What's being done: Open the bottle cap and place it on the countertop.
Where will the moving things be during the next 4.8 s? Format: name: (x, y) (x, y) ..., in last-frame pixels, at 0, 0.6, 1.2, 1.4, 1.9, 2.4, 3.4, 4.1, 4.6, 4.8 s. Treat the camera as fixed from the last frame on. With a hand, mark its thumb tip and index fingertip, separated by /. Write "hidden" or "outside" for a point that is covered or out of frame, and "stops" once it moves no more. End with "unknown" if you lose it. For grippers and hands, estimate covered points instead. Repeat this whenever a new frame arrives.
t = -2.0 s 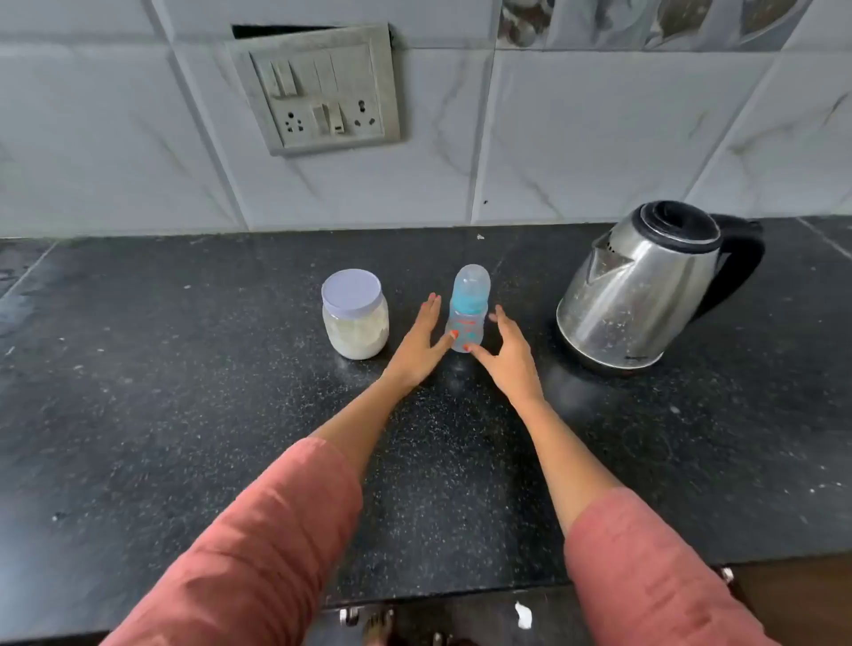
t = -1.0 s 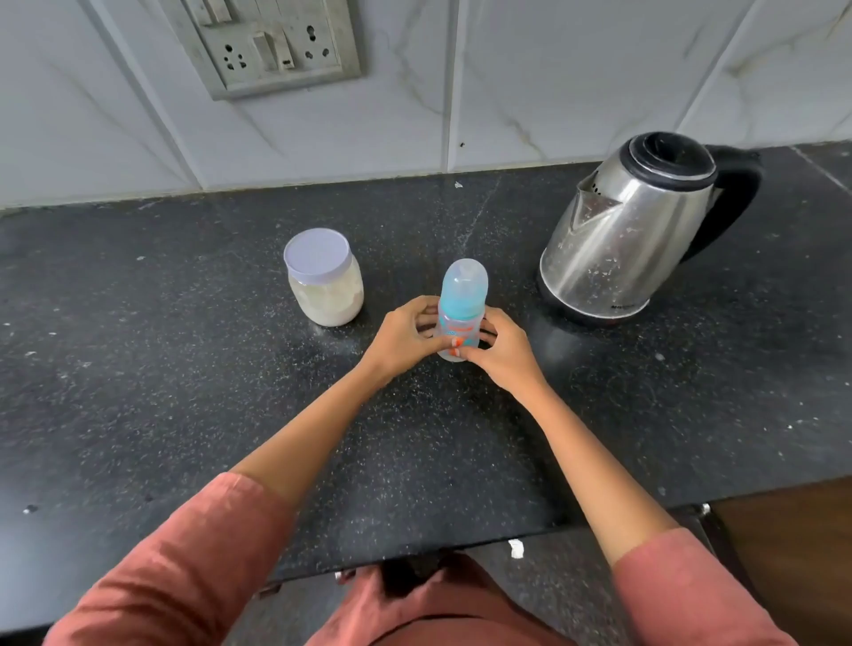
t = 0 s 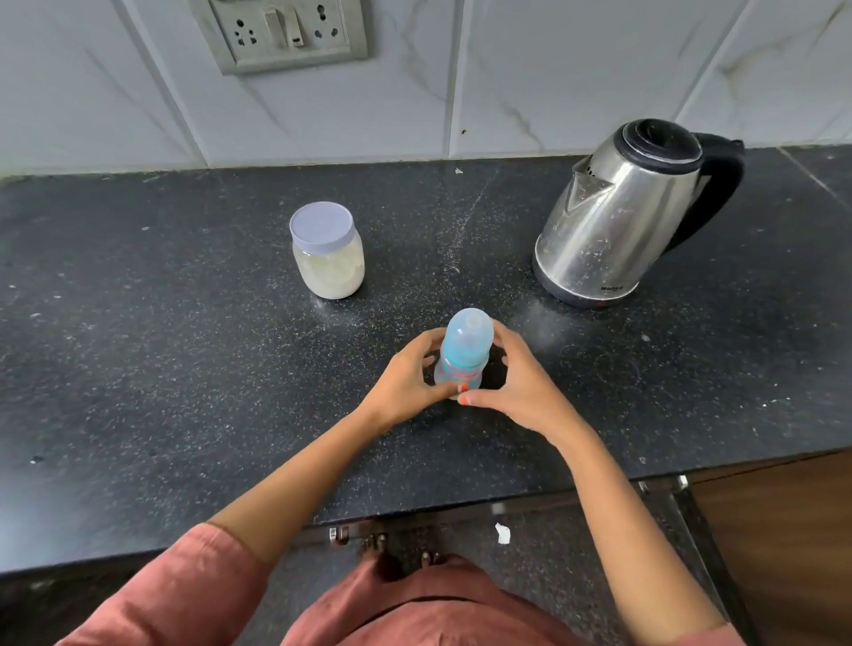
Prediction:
blue and clear bottle cap: (467, 338) (467, 336) (466, 337) (466, 336) (466, 337) (465, 337) (465, 336) (521, 307) (564, 366) (563, 366)
left hand: (466, 386)/(455, 333) (467, 381)/(463, 353) (473, 383)/(466, 344) (472, 384)/(465, 341) stops
right hand: (455, 396)/(478, 322) (446, 356)/(470, 313) (458, 378)/(449, 309) (443, 365)/(473, 313) (447, 372)/(465, 305) (451, 371)/(465, 305) (454, 366)/(465, 307) (501, 332)/(527, 276) (544, 386)/(569, 343) (543, 386)/(569, 343)

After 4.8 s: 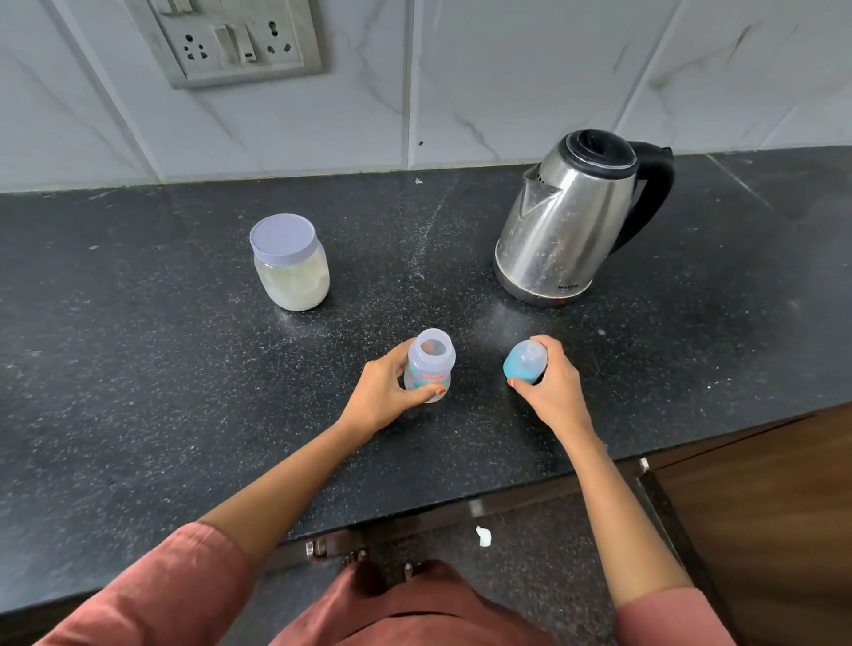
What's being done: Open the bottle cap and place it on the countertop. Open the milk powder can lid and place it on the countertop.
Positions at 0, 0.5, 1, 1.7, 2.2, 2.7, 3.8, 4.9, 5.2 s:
clear milk powder jar: (292, 273) (292, 273) (292, 273) (294, 272) (301, 311) (311, 380) (294, 385) (300, 389) (295, 393)
lavender jar lid: (282, 236) (282, 236) (282, 236) (288, 239) (291, 273) (304, 351) (288, 359) (290, 358) (289, 369)
left hand: (438, 392)/(429, 340) (433, 390)/(413, 328) (304, 299)/(269, 266) (309, 294)/(265, 239) (314, 340)/(269, 269) (327, 418)/(281, 341) (324, 402)/(295, 335) (328, 409)/(293, 335) (325, 413)/(298, 347)
right hand: (510, 383)/(532, 340) (485, 319)/(497, 294) (347, 273)/(349, 245) (306, 294)/(305, 239) (314, 337)/(311, 270) (317, 417)/(321, 333) (256, 398)/(290, 324) (250, 379)/(290, 322) (298, 398)/(254, 347)

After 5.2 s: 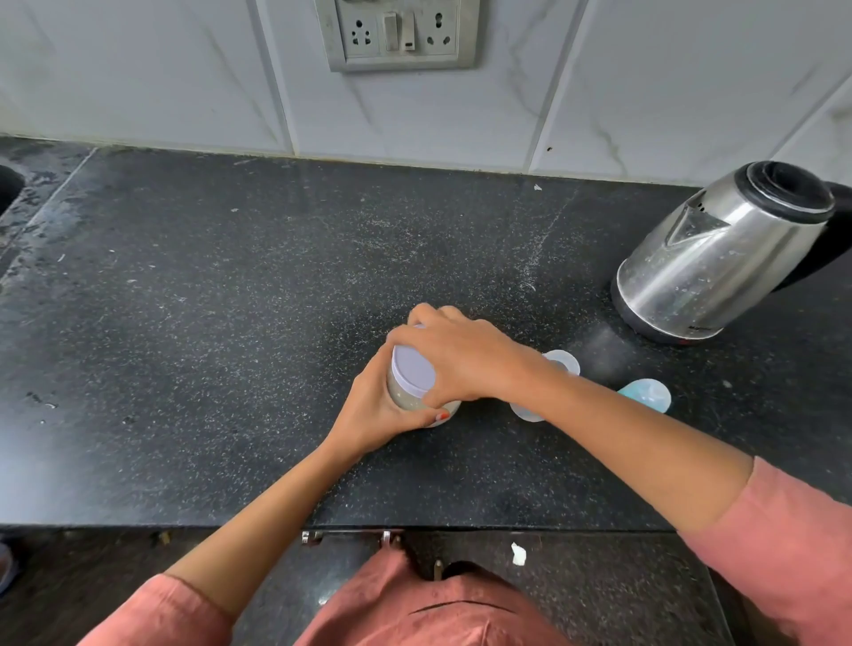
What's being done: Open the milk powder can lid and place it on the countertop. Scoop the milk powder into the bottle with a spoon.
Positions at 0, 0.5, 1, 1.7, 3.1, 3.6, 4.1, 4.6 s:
clear milk powder jar: (422, 389) (423, 389) (425, 390) (429, 379) stops
lavender jar lid: (421, 365) (422, 359) (424, 356) (433, 313) (421, 296) stops
light teal measuring spoon: hidden hidden hidden (430, 368) (430, 368) (430, 368) (428, 363) (434, 351)
right hand: (422, 395)/(387, 336) (397, 381)/(398, 316) (394, 385)/(394, 310) (434, 350)/(397, 284) (434, 291)/(426, 278) (414, 374)/(425, 354) (435, 341)/(427, 335) (448, 330)/(440, 334)

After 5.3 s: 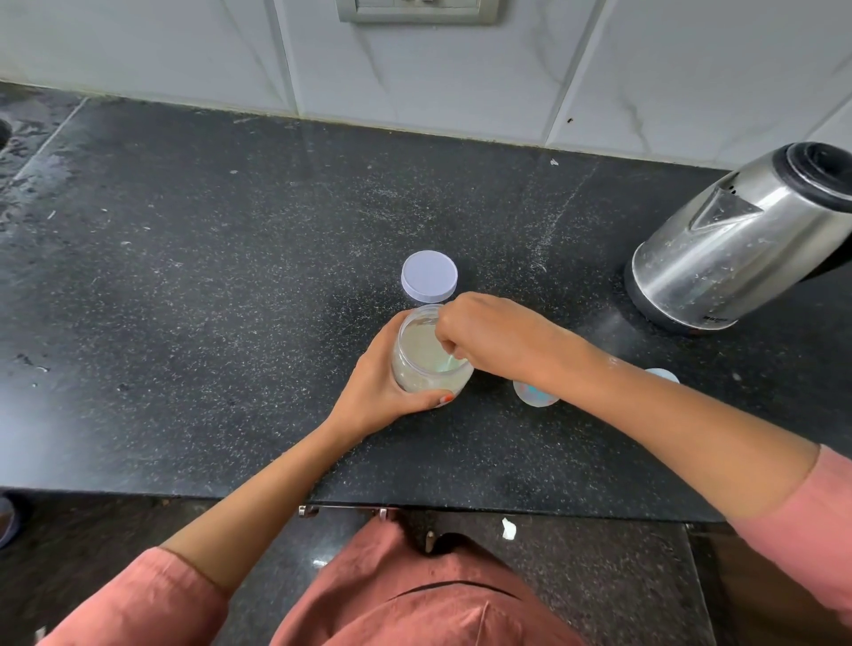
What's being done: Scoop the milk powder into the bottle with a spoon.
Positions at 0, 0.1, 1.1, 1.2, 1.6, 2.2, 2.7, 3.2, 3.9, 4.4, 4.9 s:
right hand: (467, 331)/(462, 349) (465, 335)/(455, 349) (449, 352)/(447, 358) (454, 349)/(450, 354) (439, 348)/(436, 352) (447, 317)/(440, 313) (433, 326)/(432, 332) (433, 357)/(434, 363) (438, 359)/(435, 359) (439, 362)/(434, 360) (434, 366)/(432, 363)

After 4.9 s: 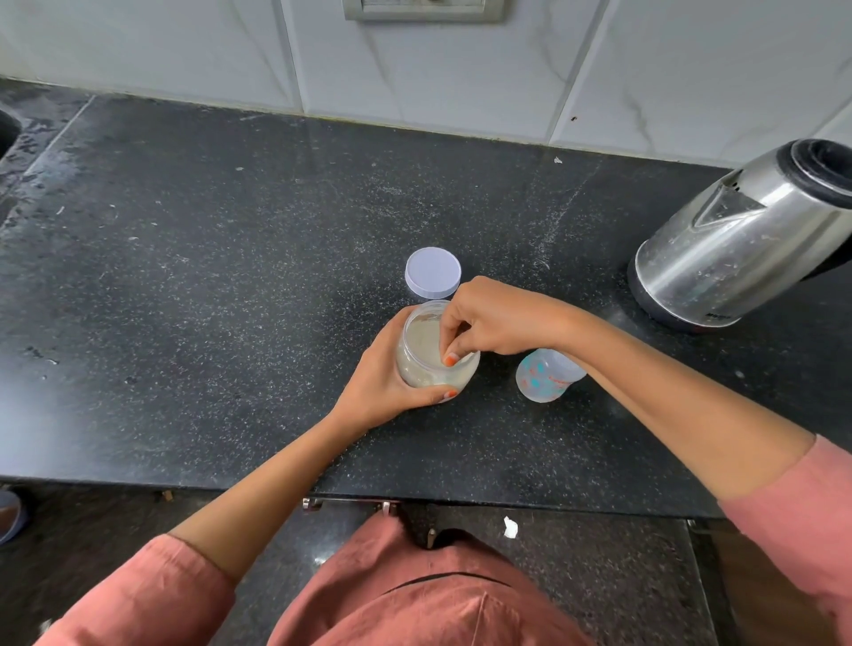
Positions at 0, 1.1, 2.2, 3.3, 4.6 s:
light teal measuring spoon: hidden (441, 360) (457, 332) (471, 312) (476, 306)
left hand: (458, 389)/(441, 307) (459, 388)/(442, 307) (459, 386)/(446, 309) (444, 389)/(401, 321) (577, 388)/(560, 335)
right hand: (438, 359)/(436, 357) (425, 348)/(427, 348) (483, 317)/(482, 314) (504, 299)/(502, 299) (505, 284)/(504, 283)

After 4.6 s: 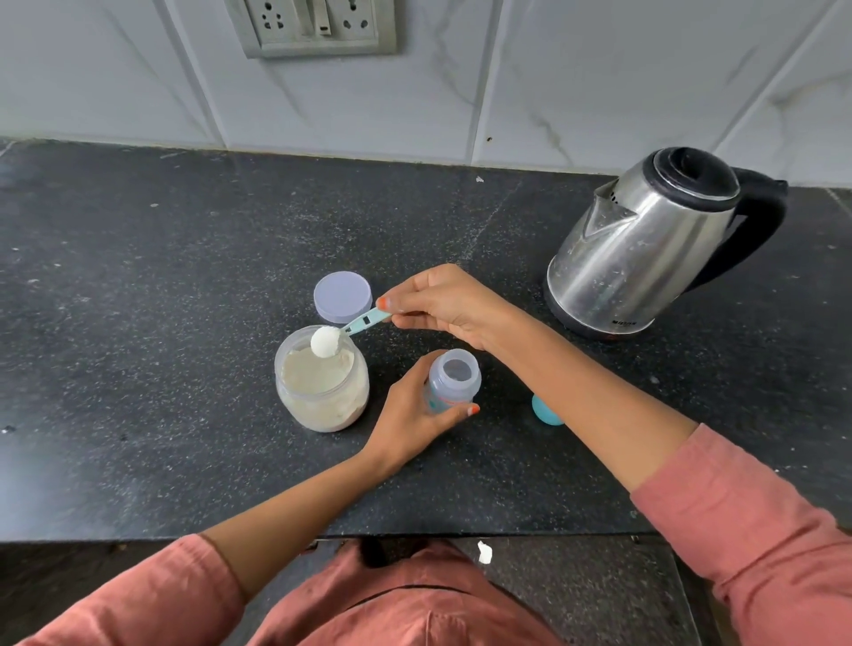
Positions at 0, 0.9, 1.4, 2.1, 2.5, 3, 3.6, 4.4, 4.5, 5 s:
clear printed baby bottle: (451, 384) (341, 457) (244, 393) (254, 372) (263, 370) stops
light teal measuring spoon: (350, 329) (346, 352) (343, 332) (309, 312) (293, 320) (288, 321) (295, 313) (287, 328) (291, 319) (294, 311)
left hand: (473, 406)/(454, 352) (378, 485)/(356, 409) (284, 428)/(228, 378) (285, 390)/(250, 333) (294, 382)/(261, 334) stops
right hand: (379, 305)/(378, 304) (377, 333)/(374, 332) (378, 321)/(376, 316) (349, 301)/(346, 298) (329, 314)/(327, 303) (322, 325)/(334, 332) (335, 320)/(344, 322) (323, 340)/(336, 347) (327, 336)/(340, 343) (338, 321)/(337, 319)

